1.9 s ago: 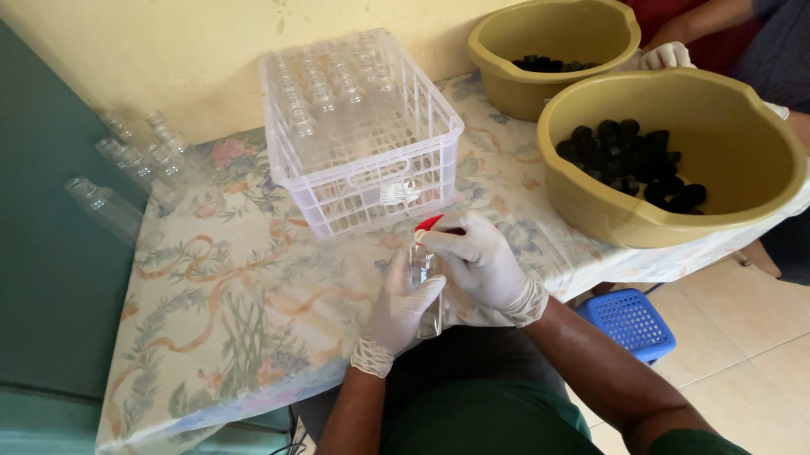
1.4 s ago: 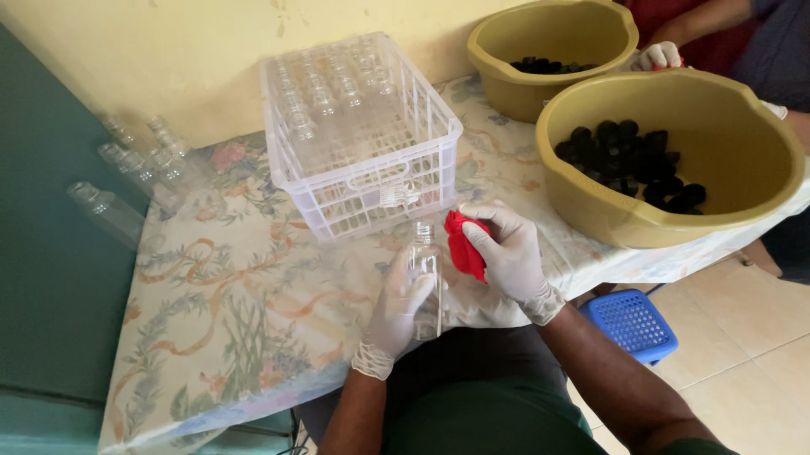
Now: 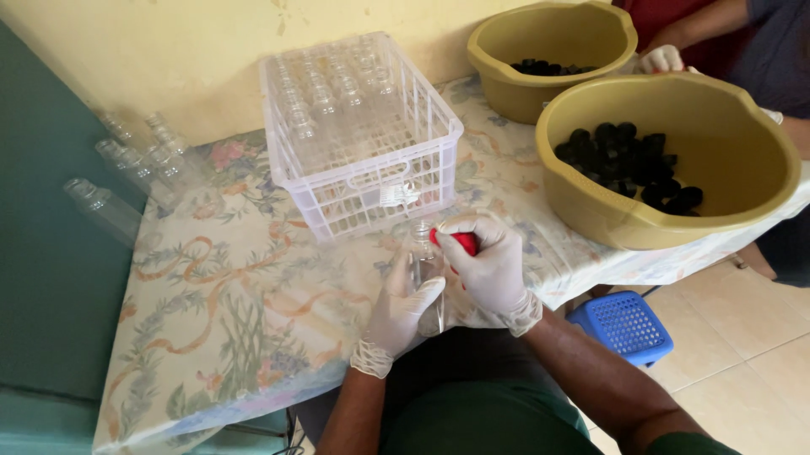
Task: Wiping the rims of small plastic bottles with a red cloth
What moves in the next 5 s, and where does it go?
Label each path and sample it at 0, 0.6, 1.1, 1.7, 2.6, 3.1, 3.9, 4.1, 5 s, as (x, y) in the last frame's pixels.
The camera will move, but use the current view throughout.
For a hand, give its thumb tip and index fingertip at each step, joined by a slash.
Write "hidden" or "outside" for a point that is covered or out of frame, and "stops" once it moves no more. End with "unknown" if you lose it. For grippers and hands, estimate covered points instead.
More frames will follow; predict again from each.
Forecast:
red cloth: (461, 243) (459, 245) (463, 240) (461, 241) (456, 253) (458, 257) (452, 249) (424, 243) (427, 239)
left hand: (450, 275)/(431, 236) (446, 278)/(425, 235) (447, 279)/(427, 236) (445, 278)/(428, 237) (456, 279)/(440, 247) (447, 273)/(437, 237) (448, 271)/(428, 227) (443, 272)/(419, 225) (444, 269)/(427, 227)
right hand: (438, 238)/(440, 230) (435, 239)/(438, 234) (442, 235)/(443, 229) (438, 235)/(441, 230) (440, 237)/(445, 226) (444, 241)/(442, 234) (446, 235)/(440, 238) (431, 241)/(425, 242) (435, 244)/(429, 245)

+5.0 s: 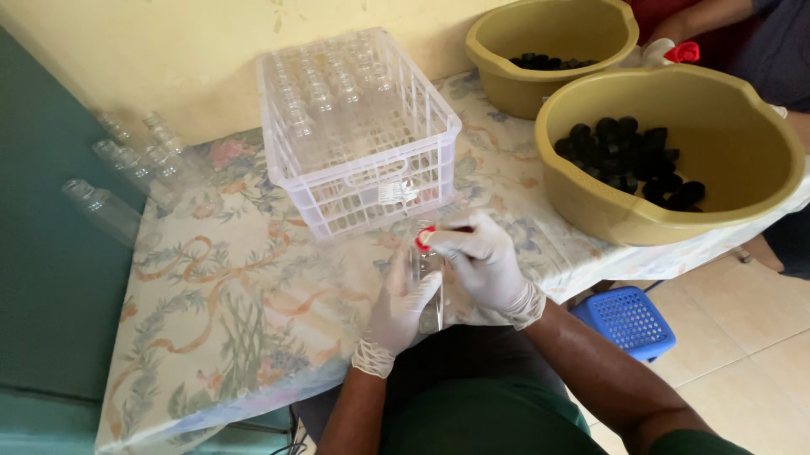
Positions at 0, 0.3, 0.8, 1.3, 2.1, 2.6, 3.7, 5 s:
red cloth: (427, 238) (423, 238) (423, 237) (440, 245) (460, 240) (456, 244) (458, 235) (453, 234)
left hand: (444, 268)/(427, 225) (446, 270)/(421, 221) (447, 268)/(421, 221) (440, 263)/(420, 223) (442, 276)/(434, 252) (447, 270)/(434, 240) stops
right hand: (434, 242)/(429, 244) (430, 245)/(424, 247) (430, 243)/(422, 245) (439, 242)/(434, 242) (445, 230)/(441, 225) (437, 235)/(436, 230) (445, 229)/(443, 226) (445, 225)/(441, 231)

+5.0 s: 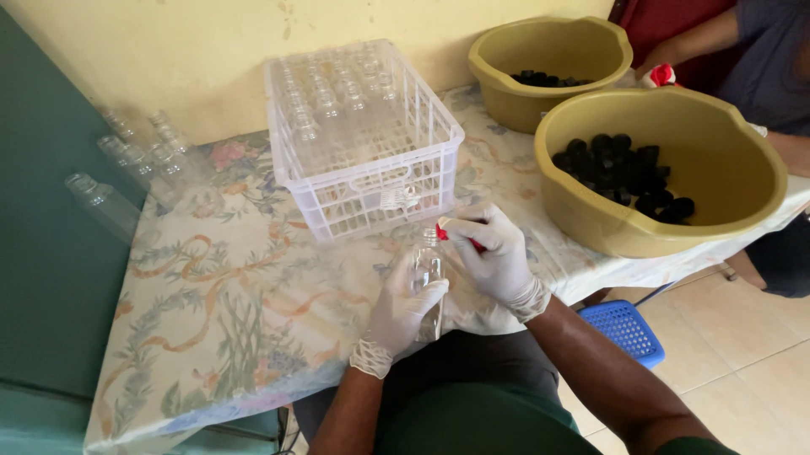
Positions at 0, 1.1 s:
red cloth: (457, 239) (424, 238)
right hand: (449, 230)/(445, 236) (432, 239)/(426, 242)

